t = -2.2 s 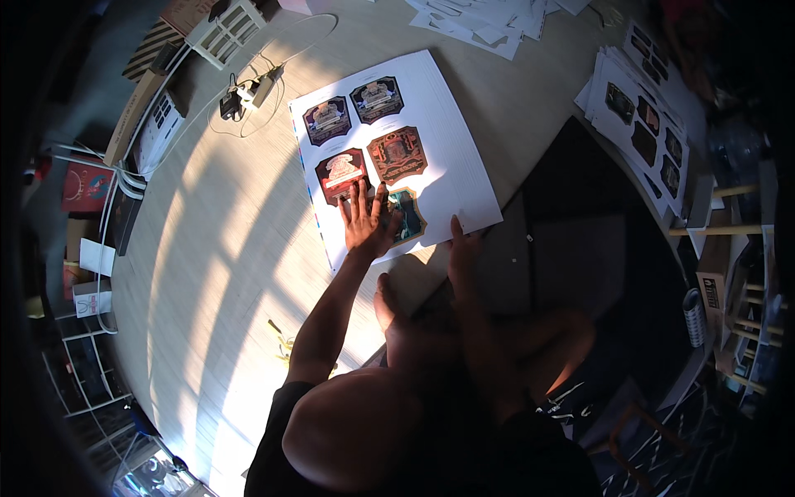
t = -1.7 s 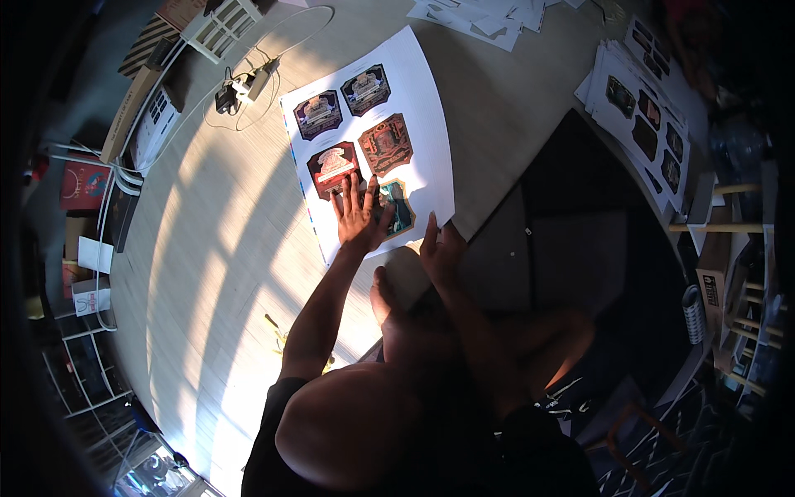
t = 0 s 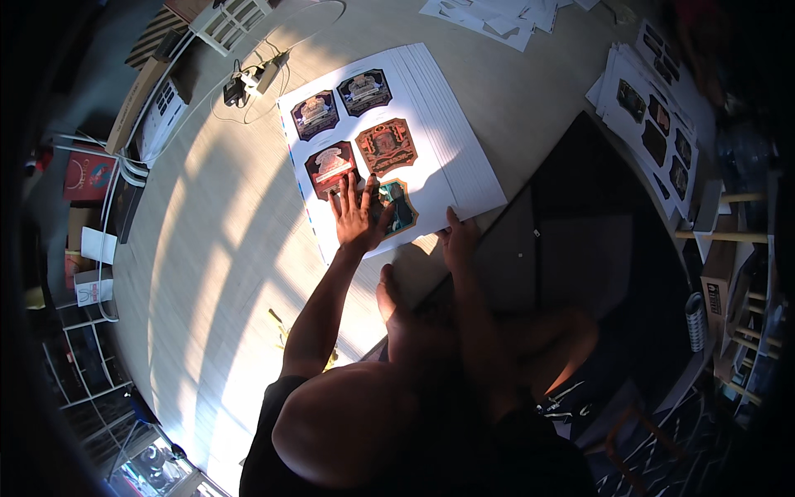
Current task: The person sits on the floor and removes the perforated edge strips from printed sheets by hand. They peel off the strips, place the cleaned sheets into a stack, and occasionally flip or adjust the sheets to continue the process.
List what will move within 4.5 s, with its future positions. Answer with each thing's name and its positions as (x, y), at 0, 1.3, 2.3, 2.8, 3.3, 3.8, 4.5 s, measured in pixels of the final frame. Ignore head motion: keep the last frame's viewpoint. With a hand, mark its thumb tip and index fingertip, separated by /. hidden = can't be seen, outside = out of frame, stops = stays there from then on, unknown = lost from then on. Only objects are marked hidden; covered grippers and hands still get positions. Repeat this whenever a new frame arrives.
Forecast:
stack of printed label sheets: (389, 149) (386, 149) (404, 199) (403, 220) (397, 230) (374, 209) (350, 112)
left hand: (390, 209)/(368, 177) (388, 207)/(366, 176) (366, 122)/(347, 105) (370, 124)/(350, 120) (355, 137)/(336, 128) (306, 106)/(292, 90) outside
right hand: (445, 208)/(443, 208) (435, 207)/(442, 200) (458, 269)/(465, 257) (454, 299)/(460, 287) (459, 300)/(462, 288) (443, 280)/(443, 269) (425, 244)/(424, 238)

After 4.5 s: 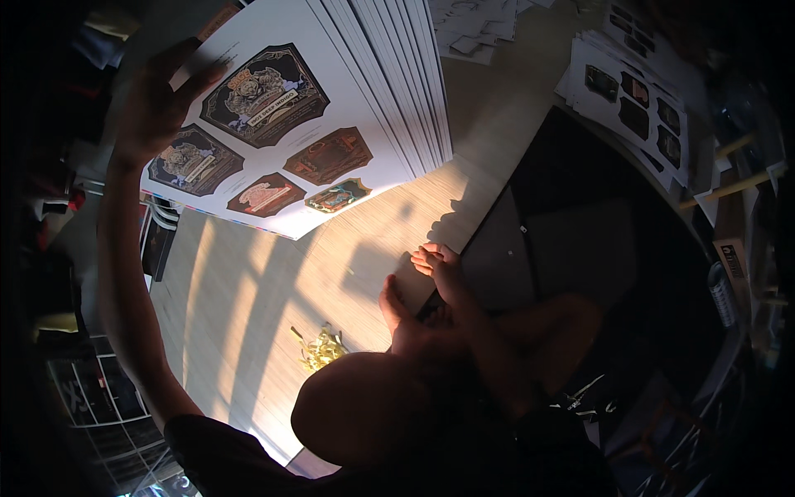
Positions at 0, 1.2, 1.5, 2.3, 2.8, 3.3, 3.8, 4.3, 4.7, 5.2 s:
stack of printed label sheets: (320, 137) (326, 156) (330, 155) (339, 155) (337, 151) (315, 146) (323, 157) (321, 171) (324, 181) (318, 180)
left hand: (222, 67)/(211, 51) (275, 95)/(265, 84) (286, 89)/(277, 65) (295, 100)/(278, 88) (285, 113)/(274, 87) (275, 103)/(263, 79) (278, 108)/(267, 72) (279, 110)/(267, 81) (277, 119)/(270, 88) (289, 119)/(275, 86)
right hand: (421, 249)/(422, 245) (353, 36)/(358, 30) (369, 28)/(374, 26) (357, 54)/(357, 51) (360, 45)/(363, 36) (346, 35)/(352, 29) (353, 34)/(354, 23) (332, 50)/(348, 45) (334, 69)/(344, 60) (322, 82)/(333, 73)

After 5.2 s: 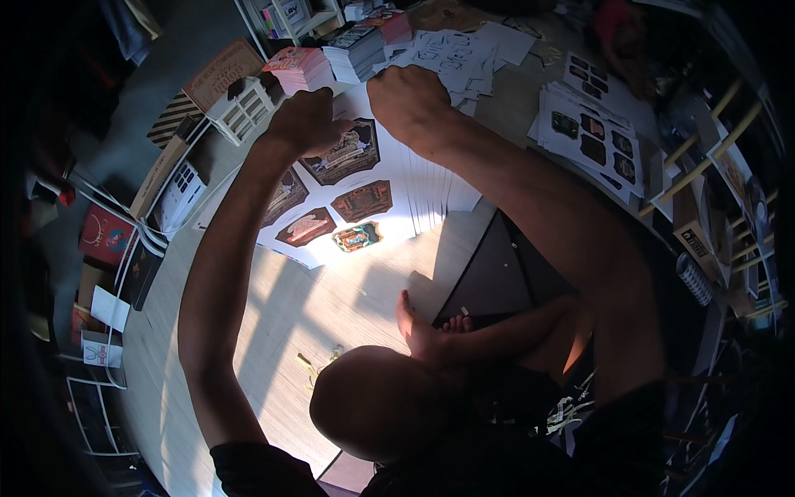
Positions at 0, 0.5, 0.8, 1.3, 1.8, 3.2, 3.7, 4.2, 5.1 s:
stack of printed label sheets: (363, 184) (360, 194) (377, 196) (367, 204) (365, 197) (370, 204) (369, 205) (356, 213) (360, 213)
left hand: (345, 130)/(330, 105) (340, 139)/(323, 112) (354, 134)/(335, 110) (352, 150)/(337, 117) (347, 146)/(336, 124) (326, 143)/(318, 131) (327, 146)/(311, 130) (325, 148)/(314, 133) (325, 151)/(317, 133)
right hand: (384, 102)/(389, 98) (376, 105)/(388, 104) (393, 107)/(398, 102) (394, 111)/(408, 109) (426, 58)/(444, 68) (399, 114)/(391, 99) (364, 114)/(368, 109) (359, 118)/(367, 112) (364, 123)/(383, 104)

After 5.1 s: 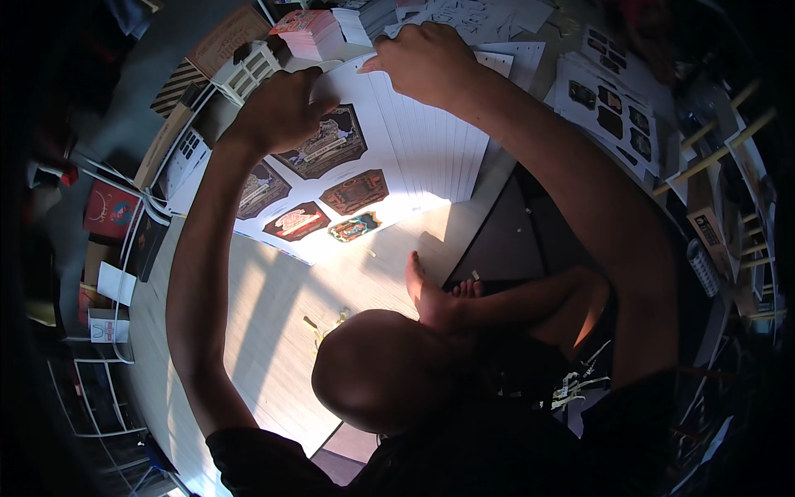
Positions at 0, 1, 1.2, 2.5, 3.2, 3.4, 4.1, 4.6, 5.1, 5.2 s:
left hand: (328, 102)/(320, 84) (328, 100)/(318, 81) (331, 100)/(318, 84) (326, 109)/(321, 88) (324, 115)/(323, 86) (324, 113)/(322, 87) (326, 114)/(325, 87) (328, 116)/(328, 83) stops
right hand: (370, 72)/(391, 54) (411, 67)/(428, 51) (410, 65)/(427, 43) (396, 192)/(401, 178) (393, 186)/(401, 175) (393, 186)/(406, 173) (398, 186)/(415, 183) (395, 186)/(409, 190) (398, 190)/(415, 181) (397, 193)/(414, 186)

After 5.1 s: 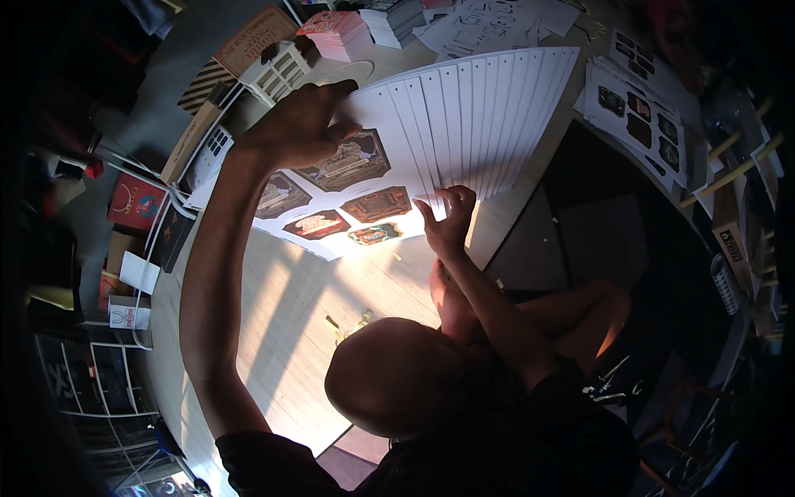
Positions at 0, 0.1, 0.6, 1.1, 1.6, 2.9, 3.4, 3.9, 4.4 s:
right hand: (426, 198)/(443, 190) (424, 201)/(442, 195) (419, 201)/(433, 202) (422, 199)/(439, 195) (422, 222)/(422, 220) (403, 230)/(402, 225) (425, 218)/(436, 206) (422, 221)/(433, 210) (429, 217)/(439, 208)

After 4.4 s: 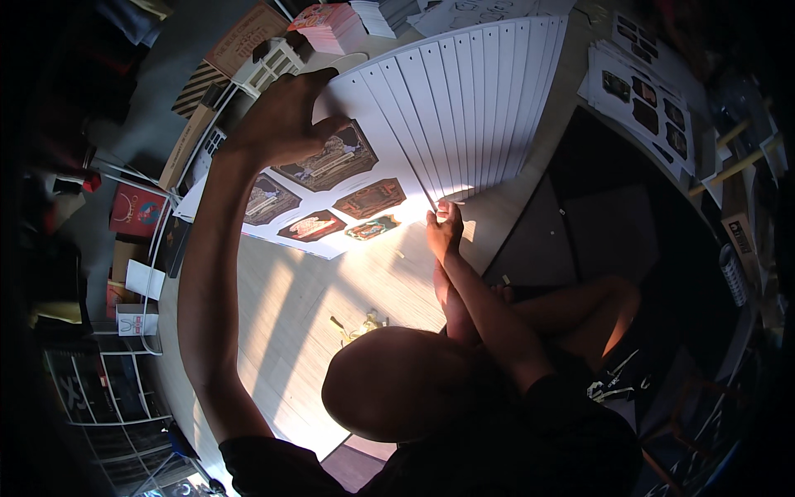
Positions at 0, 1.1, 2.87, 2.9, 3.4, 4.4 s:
stack of printed label sheets: (391, 157) (392, 157) (391, 155) (391, 157) (408, 161) (382, 179)
left hand: (339, 125)/(338, 73) (337, 120)/(334, 75) (341, 127)/(337, 80) (339, 127)/(336, 81) (337, 124)/(332, 89) (333, 114)/(314, 77)
right hand: (429, 212)/(440, 202) (457, 189)/(462, 184) (440, 194)/(449, 193) (440, 196)/(450, 194) (365, 106)/(364, 84) (359, 105)/(354, 80)

